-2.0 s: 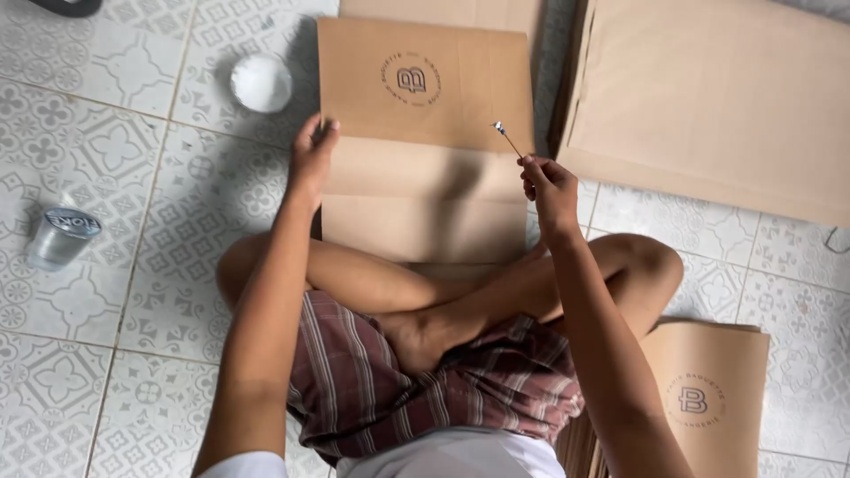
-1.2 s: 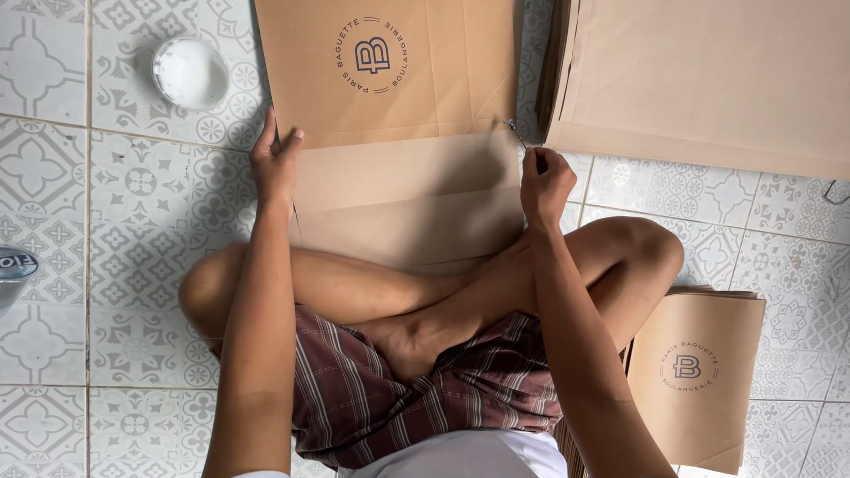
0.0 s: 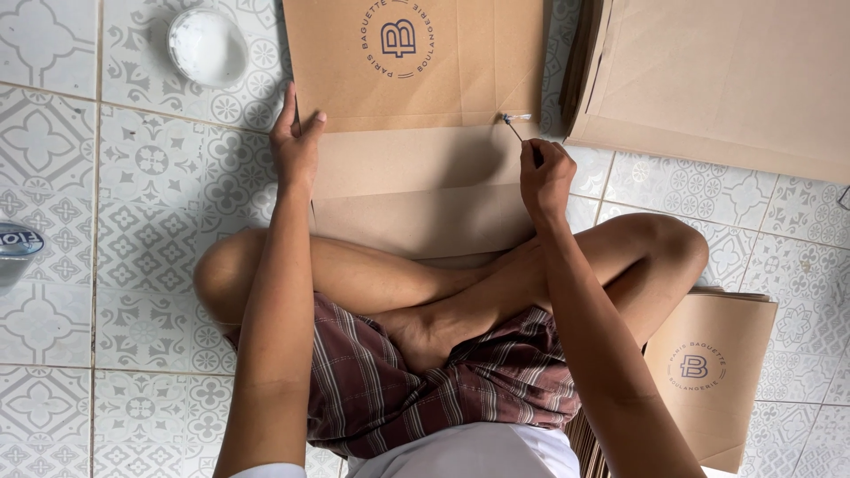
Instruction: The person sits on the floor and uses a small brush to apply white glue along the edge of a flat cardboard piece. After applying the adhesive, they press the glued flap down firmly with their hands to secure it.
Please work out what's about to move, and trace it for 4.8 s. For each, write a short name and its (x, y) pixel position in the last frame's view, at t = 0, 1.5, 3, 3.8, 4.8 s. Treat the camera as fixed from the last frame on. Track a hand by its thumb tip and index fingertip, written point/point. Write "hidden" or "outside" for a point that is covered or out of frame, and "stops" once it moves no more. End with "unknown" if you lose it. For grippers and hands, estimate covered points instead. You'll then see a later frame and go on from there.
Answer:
brown paper bag with blue logo: (417, 122) (415, 122) (420, 117) (415, 128) (439, 142)
small blue-tipped glue brush: (517, 133) (317, 138) (510, 147) (495, 175) (397, 206)
left hand: (321, 114)/(290, 85) (300, 110)/(303, 102) (309, 84)/(306, 75) (296, 130)/(285, 113) (357, 162)/(343, 147)
right hand: (528, 145)/(525, 157) (336, 151)/(336, 155) (526, 167)/(525, 165) (512, 202)/(509, 202) (419, 218)/(418, 214)

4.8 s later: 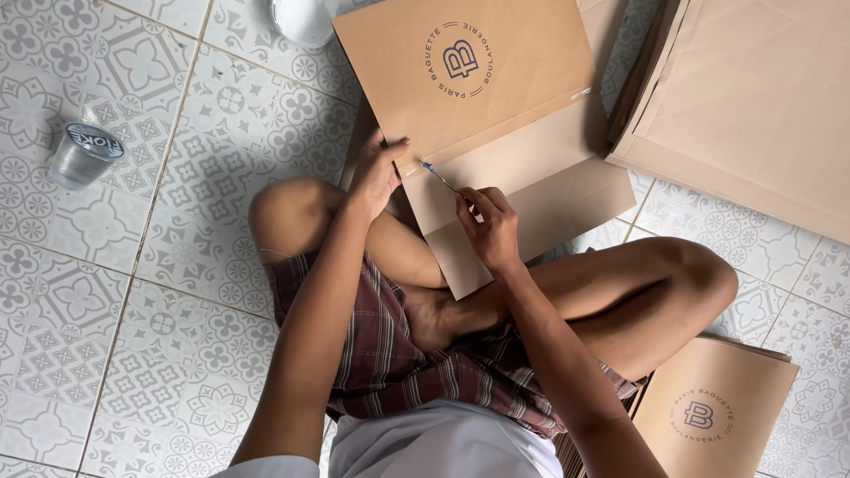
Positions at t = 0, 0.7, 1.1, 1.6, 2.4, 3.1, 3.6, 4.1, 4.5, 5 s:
small blue-tipped glue brush: (442, 181) (452, 173) (458, 172) (449, 176) (439, 179) (445, 173) (452, 170) (439, 177) (424, 186) (433, 182)
left hand: (412, 137)/(403, 122) (411, 139)/(405, 133) (411, 139)/(405, 131) (409, 145)/(403, 141) (416, 139)/(413, 135) stops
right hand: (460, 196)/(460, 192) (468, 191)/(467, 187) (473, 191)/(472, 188) (459, 201)/(460, 197) (451, 196)/(451, 194) (454, 195)/(454, 191) (463, 188)/(462, 185) (449, 199)/(448, 195) (439, 202)/(437, 198) (445, 199)/(445, 196)

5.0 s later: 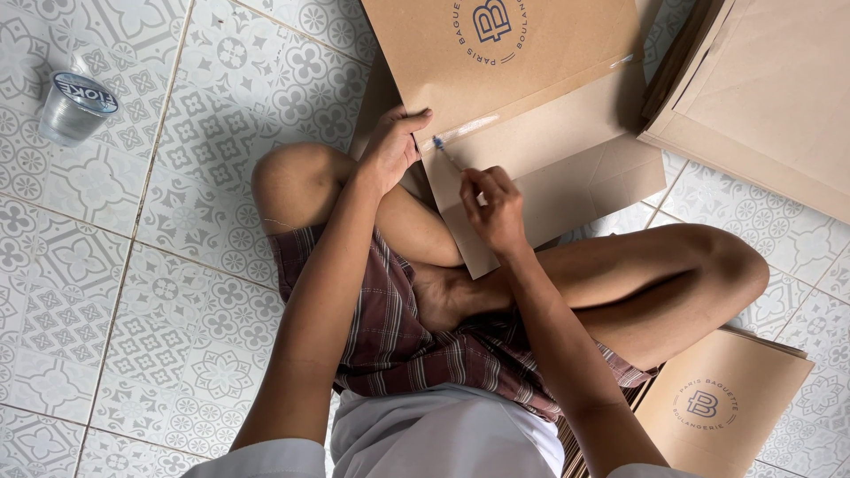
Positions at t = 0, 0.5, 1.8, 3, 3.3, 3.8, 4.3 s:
small blue-tipped glue brush: (452, 158) (472, 150) (440, 162) (439, 163) (441, 161) stops
right hand: (463, 178)/(463, 174) (487, 169)/(484, 165) (459, 177)/(456, 173) (459, 178)/(458, 174) (462, 177)/(459, 172) (464, 175)/(463, 170) (467, 173)/(464, 168)

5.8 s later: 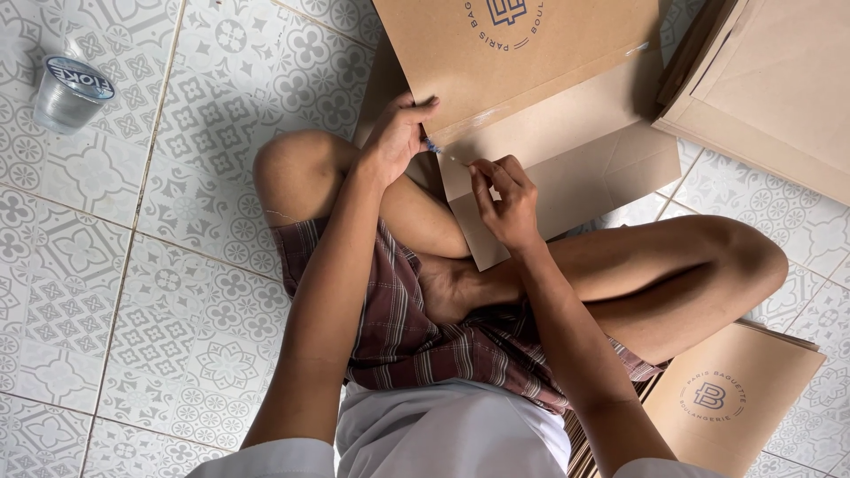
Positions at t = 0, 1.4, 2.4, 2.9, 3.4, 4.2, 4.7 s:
brown paper bag with blue logo: (535, 93) (526, 88) (519, 71) (511, 59) (533, 79) (524, 91) (527, 88)
small blue-tipped glue brush: (452, 157) (522, 115) outside outside outside (615, 78) (581, 82)
left hand: (443, 99)/(441, 97) (432, 92)/(425, 84) (425, 88)/(430, 93) (425, 81)/(428, 90) (435, 87)/(437, 87) (425, 82)/(414, 69) (428, 79)/(418, 66)
right hand: (475, 167)/(472, 164) (541, 133)/(539, 132) outside outside outside (632, 90)/(633, 88) (594, 93)/(596, 90)

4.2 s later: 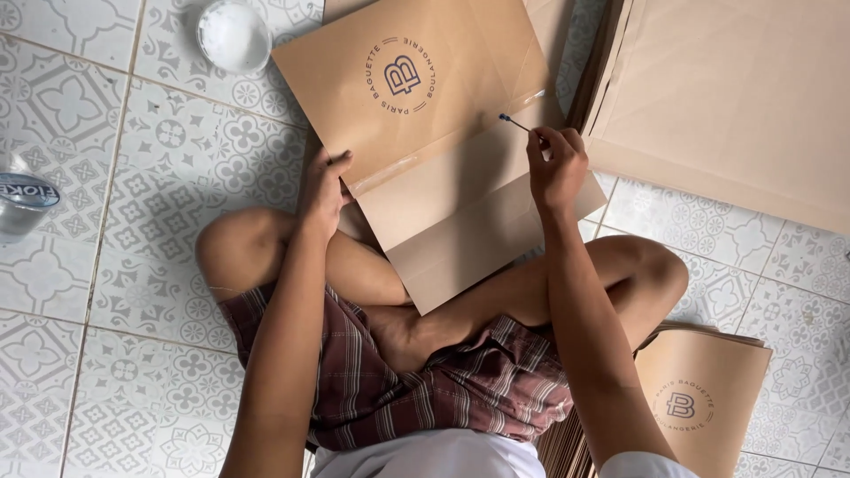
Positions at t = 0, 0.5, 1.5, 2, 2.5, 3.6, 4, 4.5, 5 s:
small blue-tipped glue brush: (519, 126) (490, 133) (511, 123) (530, 116) (506, 127) (532, 113) (518, 118) (476, 141) (487, 133)
right hand: (536, 135)/(537, 133) (503, 141)/(504, 139) (526, 132)/(524, 133) (549, 123)/(543, 127) (523, 135)/(518, 138) (547, 126)/(543, 133) (529, 128)/(529, 141) (491, 149)/(488, 156) (503, 140)/(501, 145)

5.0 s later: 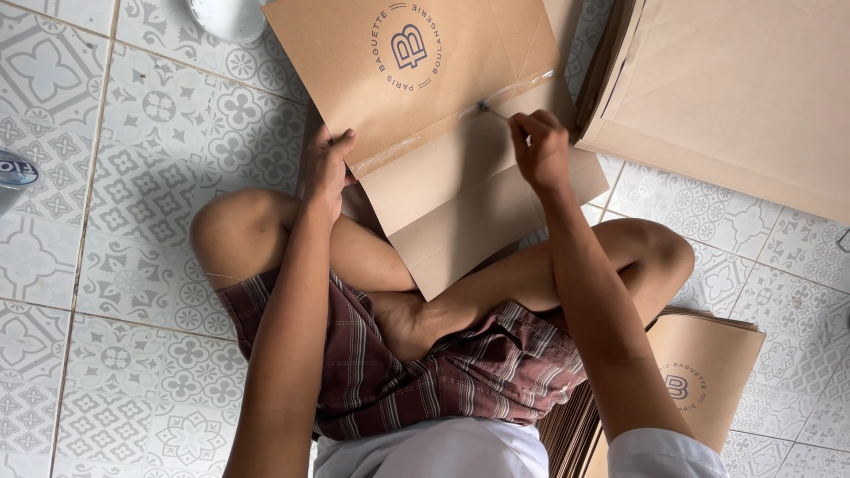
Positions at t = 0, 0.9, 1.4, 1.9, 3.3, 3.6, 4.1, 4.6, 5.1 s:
small blue-tipped glue brush: (497, 114) (523, 72) (499, 83) (467, 108) (462, 137) (481, 125) (462, 134) (480, 128) (488, 125)
right hand: (513, 122)/(511, 127) (540, 90)/(535, 102) (518, 98)/(519, 110) (485, 111)/(479, 121) (477, 146)/(473, 149) (493, 136)/(490, 139) (476, 147)/(471, 148) (496, 138)/(491, 144) (501, 138)/(497, 141)

